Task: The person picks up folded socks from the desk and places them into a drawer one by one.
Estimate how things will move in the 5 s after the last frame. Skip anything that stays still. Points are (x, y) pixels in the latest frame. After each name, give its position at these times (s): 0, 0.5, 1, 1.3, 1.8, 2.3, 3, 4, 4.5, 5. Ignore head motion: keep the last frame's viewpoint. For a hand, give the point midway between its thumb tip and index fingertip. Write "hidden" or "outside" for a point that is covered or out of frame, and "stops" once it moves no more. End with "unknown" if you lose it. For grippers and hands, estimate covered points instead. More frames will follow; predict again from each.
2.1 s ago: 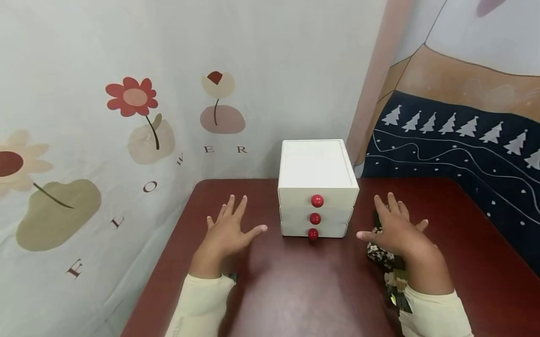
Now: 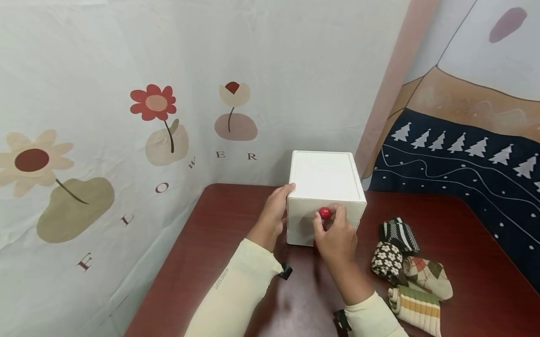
white drawer with red knob: (326, 208) (327, 218) (327, 228) (328, 234) (328, 239) stops
cream, orange and green striped socks: (416, 308) (416, 308) (416, 308) (416, 308) (416, 308) (416, 308) (416, 308) (404, 310) (398, 305) (379, 294)
right hand: (317, 212) (317, 222) (318, 235) (318, 242) (318, 249) (348, 271) (390, 285) (394, 303) (387, 300) (374, 293)

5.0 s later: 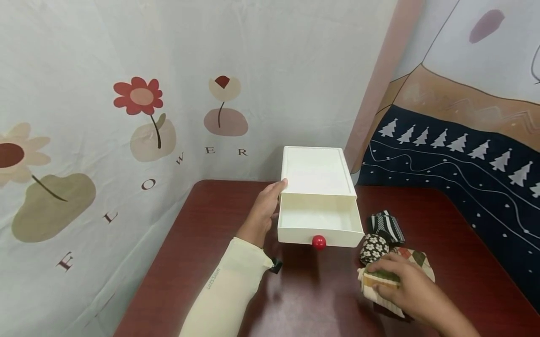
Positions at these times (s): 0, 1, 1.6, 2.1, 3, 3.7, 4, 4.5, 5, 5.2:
cream, orange and green striped socks: (381, 287) (354, 265) (320, 214) (303, 204) (297, 216) stops
right hand: (363, 284) (335, 257) (313, 203) (302, 196) (294, 215) (292, 215) (304, 208) (332, 202) (352, 206) (363, 208)

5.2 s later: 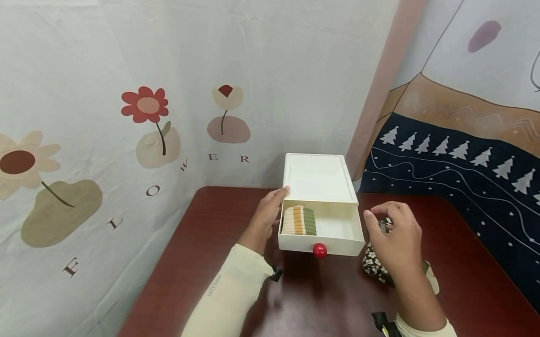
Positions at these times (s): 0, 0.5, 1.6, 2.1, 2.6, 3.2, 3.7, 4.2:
right hand: (363, 213) (375, 225) (386, 250) (376, 253) (371, 255) (366, 260) (362, 257) (359, 261)

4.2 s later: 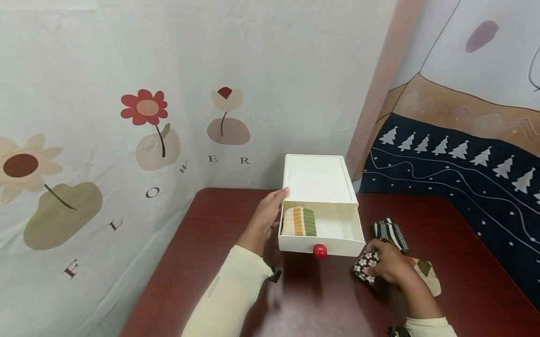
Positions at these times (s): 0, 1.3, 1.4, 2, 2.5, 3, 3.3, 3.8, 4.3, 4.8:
dark socks with white flowers: (367, 266) (372, 257) (373, 256) (381, 246) (388, 230) (377, 203) (360, 197) (341, 206) (335, 221) (333, 226)
right hand: (359, 262) (360, 250) (361, 249) (367, 242) (376, 225) (365, 201) (348, 197) (328, 211) (322, 227) (321, 224)

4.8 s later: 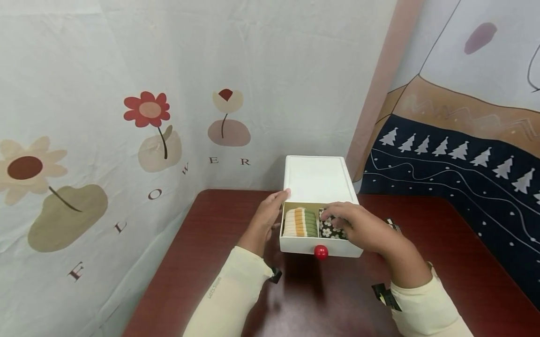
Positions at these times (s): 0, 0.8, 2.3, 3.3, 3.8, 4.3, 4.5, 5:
white drawer with red knob: (321, 244) (321, 244) (322, 243) (322, 237) (322, 225) (320, 217) (319, 215) (319, 212)
dark socks with white flowers: (333, 226) (330, 223) (330, 213) (330, 213) (330, 213) (330, 213) hidden hidden
right hand: (321, 224) (324, 221) (315, 248) (315, 247) (314, 234) (311, 223) (312, 220) (312, 217)

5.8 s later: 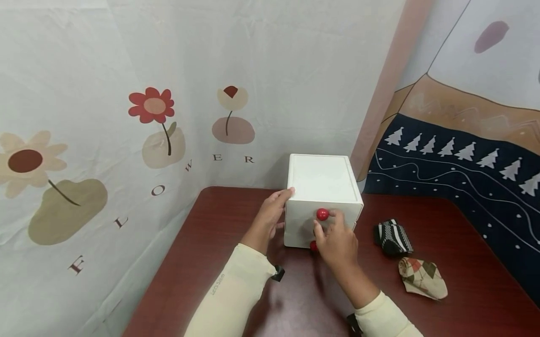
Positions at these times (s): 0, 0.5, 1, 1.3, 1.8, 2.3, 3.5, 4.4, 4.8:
white drawer with red knob: (311, 228) (319, 228) (319, 232) (320, 237) (321, 245) (322, 254) (322, 259) stops
right hand: (316, 219) (312, 236) (312, 241) (313, 248) (314, 258) (315, 269) (347, 291) unknown

